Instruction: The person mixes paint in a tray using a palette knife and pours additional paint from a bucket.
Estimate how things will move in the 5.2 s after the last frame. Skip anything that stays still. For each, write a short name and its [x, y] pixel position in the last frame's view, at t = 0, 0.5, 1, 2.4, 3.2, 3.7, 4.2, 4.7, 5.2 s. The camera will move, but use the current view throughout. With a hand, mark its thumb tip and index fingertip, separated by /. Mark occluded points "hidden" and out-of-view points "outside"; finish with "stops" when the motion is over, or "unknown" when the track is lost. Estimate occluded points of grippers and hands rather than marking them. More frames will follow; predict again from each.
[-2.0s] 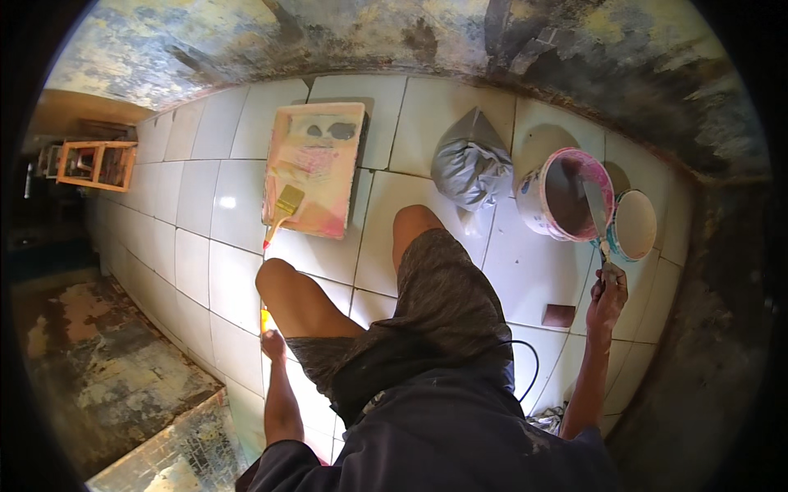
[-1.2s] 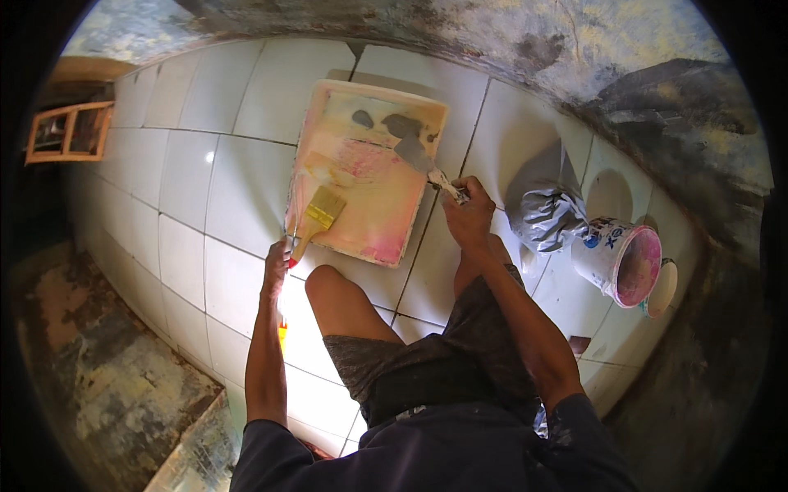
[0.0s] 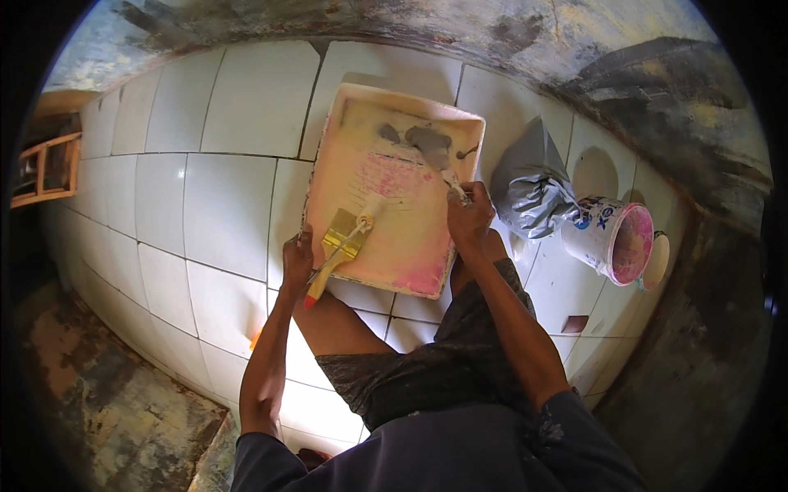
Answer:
pink-stained paint tray: [394, 188] [409, 193] [406, 195] [391, 202] [397, 200] [396, 198] [395, 197] [387, 198] [381, 198]
metal palette knife: [446, 171] [437, 180] [454, 178] [442, 189] [410, 170] [397, 170] [416, 187] [447, 187] [430, 179]
long paint roller with orange handle: [315, 271] [318, 281] [315, 278] [319, 292] [320, 291] [318, 290] [319, 290] [316, 290] [313, 293]
paintbrush with red-tipped handle: [339, 248] [352, 253] [351, 254] [349, 263] [353, 263] [352, 262] [351, 262] [348, 264] [346, 266]
left hand: [309, 225]/[307, 250] [325, 230]/[326, 241] [337, 250]/[328, 244] [345, 278]/[333, 254] stops
right hand: [453, 191]/[463, 188] [449, 201]/[460, 195] [448, 202]/[460, 197] [443, 214]/[456, 205] [418, 189]/[427, 182] [402, 184]/[411, 175] [424, 206]/[433, 198] [449, 215]/[458, 213] [435, 201]/[443, 198]

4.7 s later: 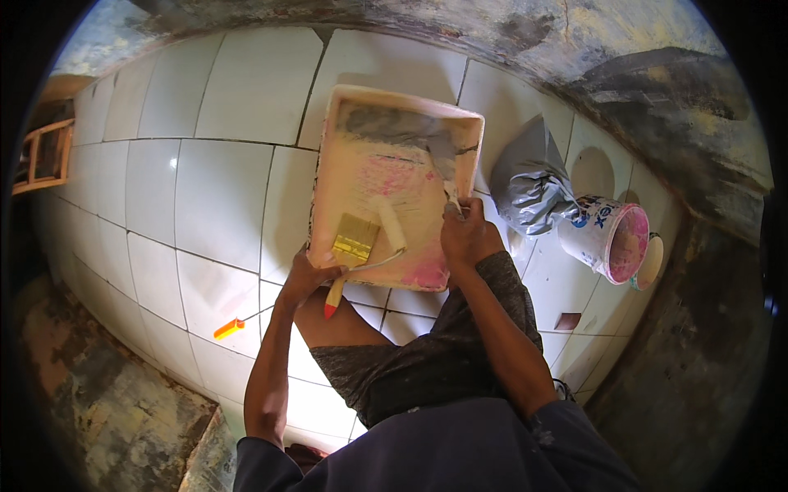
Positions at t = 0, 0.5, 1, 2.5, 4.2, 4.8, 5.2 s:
metal palette knife: [448, 180] [432, 171] [438, 159] [416, 153] [413, 161] [385, 153] [433, 166]
right hand: [450, 208]/[458, 207] [436, 193]/[444, 192] [437, 179]/[444, 178] [426, 165]/[434, 158] [413, 173]/[422, 167] [396, 164]/[404, 159] [440, 185]/[450, 179]

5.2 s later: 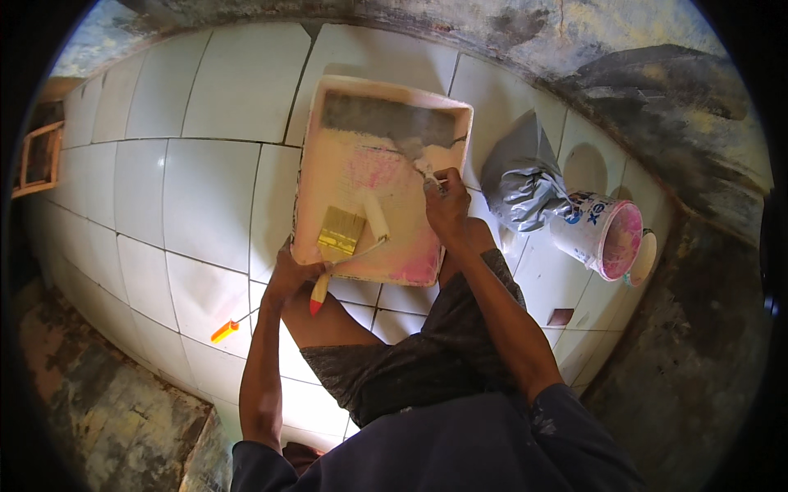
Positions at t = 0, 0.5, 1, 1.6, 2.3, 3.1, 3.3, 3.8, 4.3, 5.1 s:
pink-stained paint tray: [380, 181] [376, 175] [363, 172] [351, 162] [366, 174] stops
metal palette knife: [421, 164] [416, 185] [412, 190] stops
white bucket with pink rim: [597, 234] [597, 234] [597, 234] [597, 234] [600, 229] [594, 253] [589, 271] [603, 274] [545, 180] [491, 153]
long paint roller with orange handle: [302, 277] [296, 263] [293, 261] stops
left hand: [330, 265]/[313, 236] [322, 251]/[296, 226] [319, 251]/[291, 224] [315, 243]/[280, 220] [413, 238]/[413, 228] [544, 264]/[538, 240] [529, 268]/[536, 254] [540, 260]/[536, 248] [469, 203]/[490, 195] [436, 185]/[473, 180]
right hand: [428, 183]/[438, 176] [413, 226]/[428, 215] [499, 242]/[503, 239] [563, 283]/[551, 278] [610, 271]/[605, 268] [608, 286]/[603, 283] [610, 298]/[604, 294] [645, 319]/[639, 307] [630, 207]/[631, 206] [540, 110]/[547, 111]

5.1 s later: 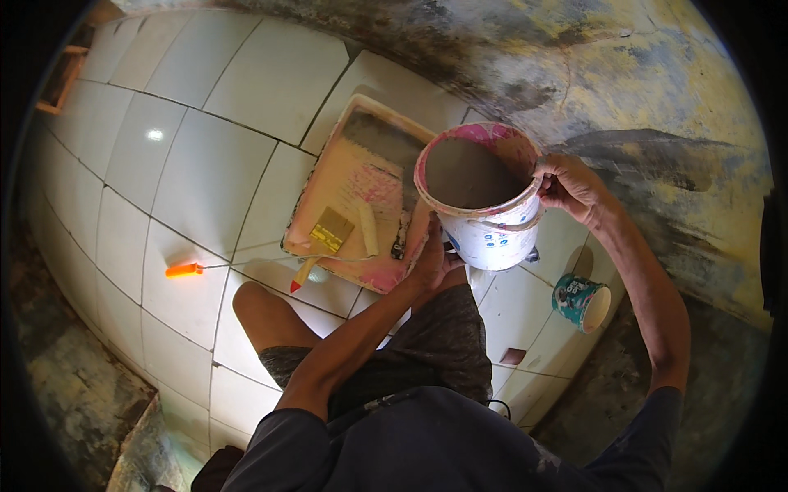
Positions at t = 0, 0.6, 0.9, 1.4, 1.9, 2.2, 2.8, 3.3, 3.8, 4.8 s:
white bucket with pink rim: [483, 197] [483, 199] [485, 201] [486, 203] [486, 206] [490, 204] [529, 209] [620, 253] [593, 260] [573, 257]
left hand: [430, 215]/[459, 218] [435, 218]/[466, 224] [438, 220]/[468, 228] [439, 222]/[472, 234] [440, 224]/[472, 237] [440, 224]/[465, 228] [469, 230]/[449, 211] [561, 228]/[534, 189] [287, 226]/[265, 209] [275, 274]/[265, 251]
right hand: [533, 169]/[537, 171] [530, 164]/[539, 162] [532, 164]/[539, 164] [532, 165]/[539, 164] [532, 166]/[538, 167] [543, 175]/[548, 175] [586, 234]/[577, 223] [638, 293]/[631, 285] [592, 292]/[593, 287] [388, 244]/[396, 247]

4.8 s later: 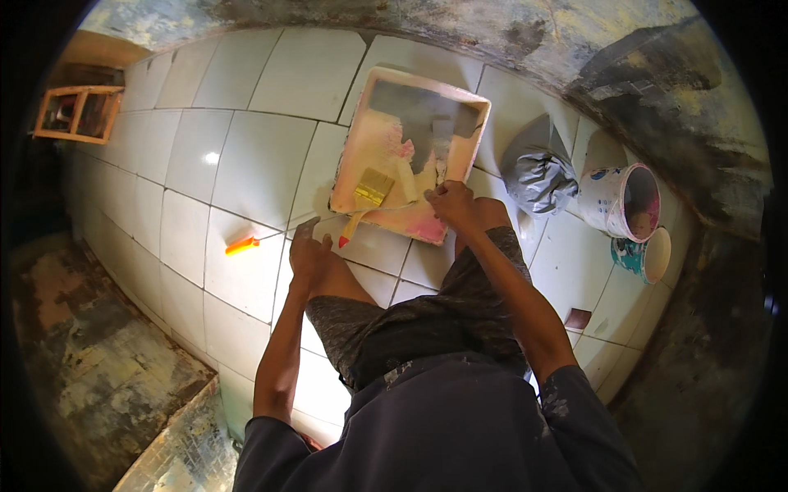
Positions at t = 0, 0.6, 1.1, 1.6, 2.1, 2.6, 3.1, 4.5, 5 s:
long paint roller with orange handle: [316, 221] [315, 226] [345, 200] [629, 181] [655, 276] [604, 275] [602, 268] [621, 282] [621, 282]
paintbrush with red-tipped handle: [367, 198] [367, 198] [367, 198] [367, 198] [367, 198] [367, 198] [367, 198] [452, 189] [656, 245]
left hand: [325, 236]/[315, 216] [303, 232]/[306, 230] [312, 236]/[316, 233] [674, 192]/[665, 179] [671, 275]/[671, 263] [438, 203]/[434, 190] [319, 221]/[318, 212] [457, 223]/[446, 221] [552, 247]/[545, 221]
right hand: [428, 194]/[437, 199] [411, 252]/[413, 251] [380, 312]/[380, 283] [493, 267]/[507, 237] [584, 329]/[595, 329] [564, 314]/[570, 309] [563, 308]/[571, 304] [497, 277]/[506, 260] [633, 285]/[629, 276]

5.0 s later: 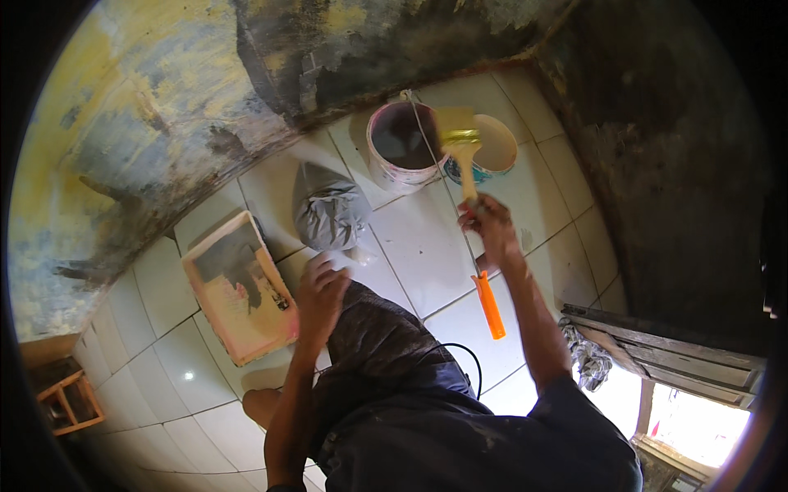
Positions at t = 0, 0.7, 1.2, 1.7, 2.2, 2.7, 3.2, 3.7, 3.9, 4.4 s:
metal palette knife: [270, 284] [270, 284] [270, 284] [265, 274] [268, 272] [264, 304] [265, 272] [248, 276] [257, 263] [239, 278]
paintbrush with red-tipped handle: [462, 146] [480, 139] [467, 152] stops
left hand: [344, 274]/[329, 258] [240, 417]/[237, 418] [261, 435]/[266, 444] [265, 435]/[265, 450] [267, 431]/[264, 447] [273, 429]/[269, 444] [207, 350]/[207, 344] [218, 322]/[237, 319] [221, 320]/[242, 322] [222, 321]/[241, 313]
right hand: [472, 204]/[464, 200] [483, 173]/[479, 178] [432, 212]/[433, 205] [282, 298]/[292, 285] [283, 290]/[294, 277] [283, 323]/[283, 307] [269, 282]/[270, 269] [256, 283]/[256, 272] [261, 278]/[262, 265] [246, 284]/[247, 275]

